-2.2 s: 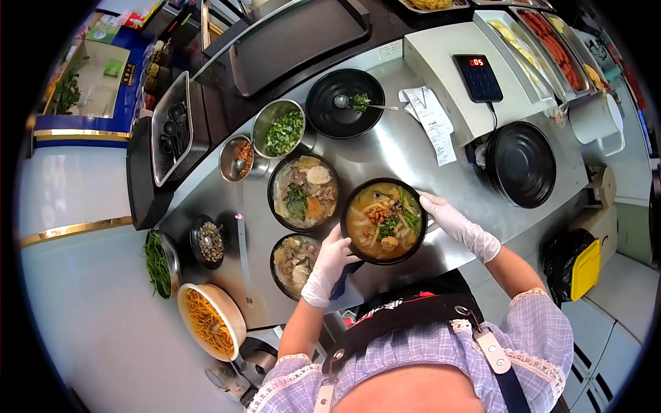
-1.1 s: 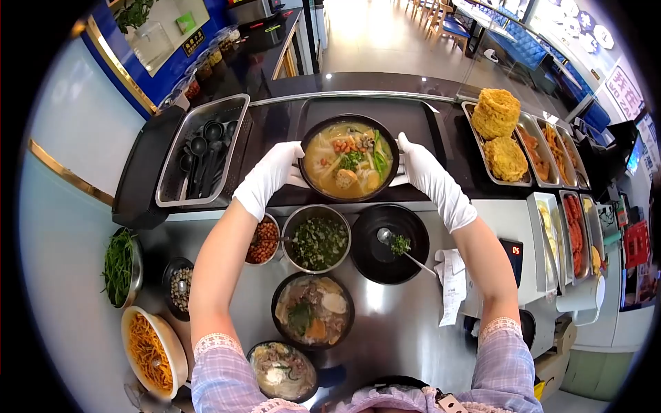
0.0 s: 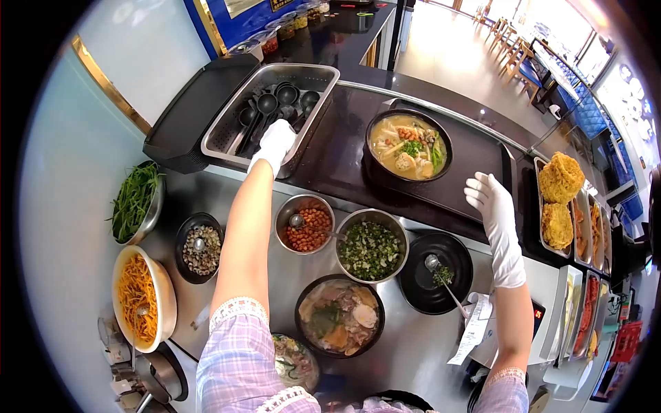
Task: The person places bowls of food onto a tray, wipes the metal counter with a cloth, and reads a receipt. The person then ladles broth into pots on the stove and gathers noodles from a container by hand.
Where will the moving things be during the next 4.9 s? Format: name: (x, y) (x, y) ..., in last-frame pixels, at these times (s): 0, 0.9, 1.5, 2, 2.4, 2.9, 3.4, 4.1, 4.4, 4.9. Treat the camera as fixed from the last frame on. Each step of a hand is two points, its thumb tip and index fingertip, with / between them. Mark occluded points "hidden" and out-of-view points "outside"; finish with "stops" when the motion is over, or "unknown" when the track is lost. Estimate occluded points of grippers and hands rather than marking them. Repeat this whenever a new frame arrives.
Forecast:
black bowl of meat soup with egg and greens: (340, 316) (340, 316) (340, 316) (340, 316) (341, 317) (360, 339) (449, 334) (495, 199) (498, 187) (497, 159)
black plastic soup spoon: hidden (283, 113) (379, 137) (386, 152) stops
left hand: (293, 131)/(290, 132) (267, 127)/(263, 124) (369, 167)/(374, 177) (334, 213)/(337, 218) (296, 293)/(308, 294) (320, 316)/(329, 317) (424, 304)/(418, 304) (478, 157)/(463, 168) (483, 153)/(480, 175) (301, 295)/(306, 284)
right hand: (493, 174)/(476, 175) (500, 205)/(485, 205) (479, 230)/(462, 234) (441, 339)/(425, 341) (381, 335)/(376, 319) (398, 357)/(394, 341) (486, 351)/(479, 337) (523, 219)/(517, 214) (519, 206)/(514, 203) (518, 181)/(511, 175)

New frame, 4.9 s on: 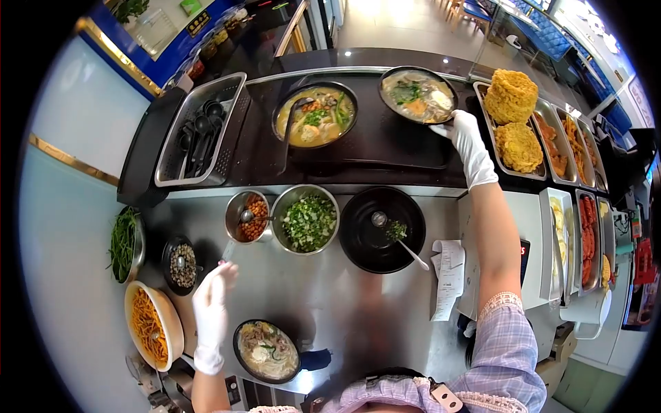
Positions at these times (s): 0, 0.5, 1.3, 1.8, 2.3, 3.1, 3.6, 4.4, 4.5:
black bowl of pale noodle soup: (266, 350) (266, 350) (269, 349) (289, 341) (385, 210) (392, 143) (382, 130) stops
left hand: (218, 274)/(229, 265) (200, 364)/(207, 358) (228, 361)/(240, 352) (225, 349)/(248, 339) (307, 193)/(332, 198) (332, 117)/(343, 129) (325, 95)/(341, 112) (327, 96)/(342, 119) (323, 95)/(340, 118)
right hand: (450, 111)/(442, 107) (457, 110)/(449, 109) (290, 350)/(285, 334) (332, 348)/(325, 327) (447, 210)/(432, 197) (440, 149)/(428, 143) (426, 139)/(414, 135) stops

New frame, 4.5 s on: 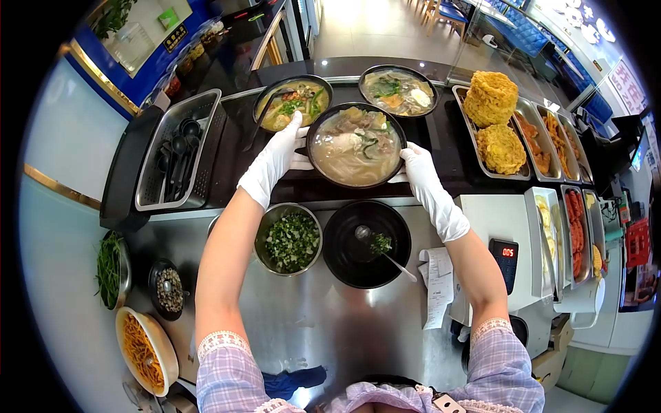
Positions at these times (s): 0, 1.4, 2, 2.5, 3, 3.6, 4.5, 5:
black plastic soup spoon: hidden hidden (174, 156) (159, 174) (385, 107) (420, 95) (425, 105) (425, 105)
black plastic soup spoon: hidden hidden hidden hidden hidden hidden (316, 157) (382, 133)
left hand: (298, 110)/(317, 133) (178, 199)/(179, 196) (185, 175)/(185, 171) (160, 167)/(171, 165) (207, 152)/(210, 146) (187, 183)/(182, 182) (325, 212)/(332, 208) (274, 298)/(282, 283)
right hand: (403, 151)/(391, 149) (404, 137)/(400, 140) (328, 263)/(324, 242) (261, 268)/(261, 236) (419, 169)/(406, 190) (435, 118)/(423, 127) (320, 227)/(316, 232) (396, 164)/(389, 174)

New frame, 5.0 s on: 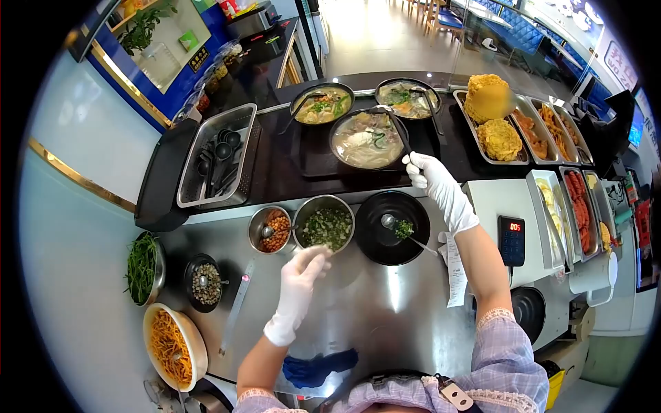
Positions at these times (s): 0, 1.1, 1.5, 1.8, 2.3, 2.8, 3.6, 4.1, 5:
black plastic soup spoon: (398, 131) (401, 147) (401, 147) (401, 147) (401, 147) (401, 147) (401, 147) (401, 147) hidden
dark blue cloth: (318, 369) (312, 372) (306, 375) (305, 377) (307, 374) (335, 331) (346, 312) (367, 300) (416, 329)
small yellow food scrap: (276, 340) (276, 340) (276, 340) (276, 338) (277, 352) (289, 301) hidden hidden hidden
left hand: (321, 257)/(326, 247) (305, 374)/(291, 359) (272, 360)/(267, 359) (276, 345)/(273, 345) (278, 360)/(275, 359) (286, 310)/(283, 307) (296, 151)/(297, 143) (264, 336)/(268, 330) (259, 349)/(264, 344)
right hand: (411, 154)/(406, 162) (340, 374)/(326, 363) (328, 378)/(328, 374) (318, 380)/(324, 376) (316, 371)/(318, 368) (340, 341)/(335, 318) (357, 321)/(351, 312) (359, 292)/(379, 269) (412, 329)/(423, 313)

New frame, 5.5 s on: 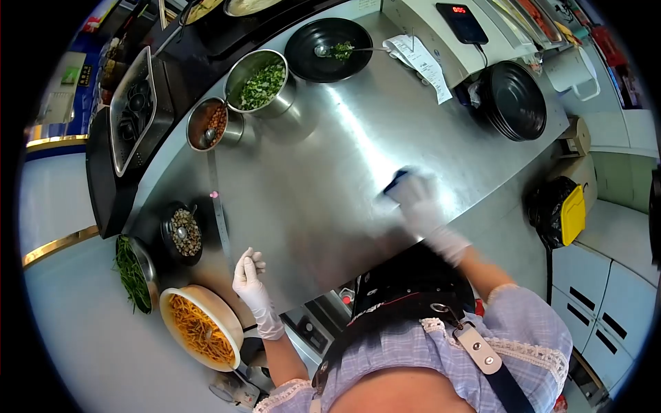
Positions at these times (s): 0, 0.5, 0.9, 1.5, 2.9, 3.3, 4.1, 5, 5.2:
dark blue cloth: (401, 186) (306, 231) (234, 192) (412, 151) (548, 155) hidden hidden hidden hidden
left hand: (247, 258)/(250, 249) (245, 287)/(249, 279) (252, 325)/(253, 316) (263, 281)/(267, 273) (566, 159)/(553, 155) (614, 129)/(612, 123) (590, 42)/(586, 38) (575, 30)/(573, 27) (573, 31)/(571, 27)
right hand: (403, 208)/(396, 195) (330, 236)/(316, 231) (242, 198)/(233, 183) (411, 145)/(413, 123) (583, 171)/(576, 170) (597, 165)/(592, 168) (606, 85)/(603, 88) unknown

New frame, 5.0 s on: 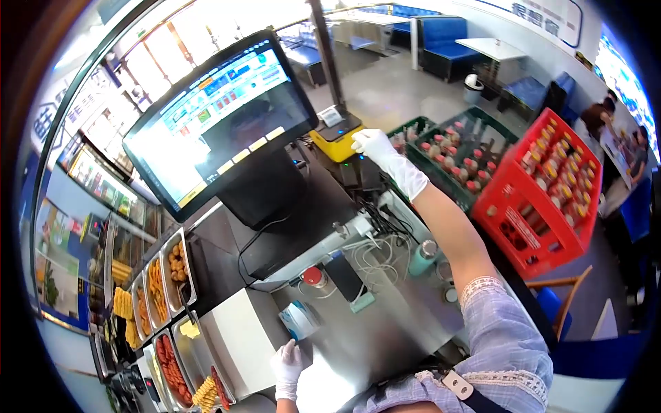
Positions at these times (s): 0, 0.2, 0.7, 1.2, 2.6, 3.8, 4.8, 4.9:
small white printed receipt: (329, 116) (329, 116) (332, 114) (330, 110) (423, 348) (430, 343) (406, 363) (410, 365)
left hand: (296, 348)/(293, 342) (297, 348)/(293, 342) (297, 346)/(291, 338) (296, 355)/(289, 345) (390, 355)/(396, 359) (413, 369)/(412, 369) (372, 367)/(385, 361) (377, 367)/(390, 360)
right hand: (353, 134)/(350, 140) (345, 116)/(348, 114) (327, 112)/(330, 104) (330, 109)/(330, 102) (434, 348)/(428, 334) (442, 342)/(430, 330) (428, 366)/(410, 349) (431, 369)/(413, 352)

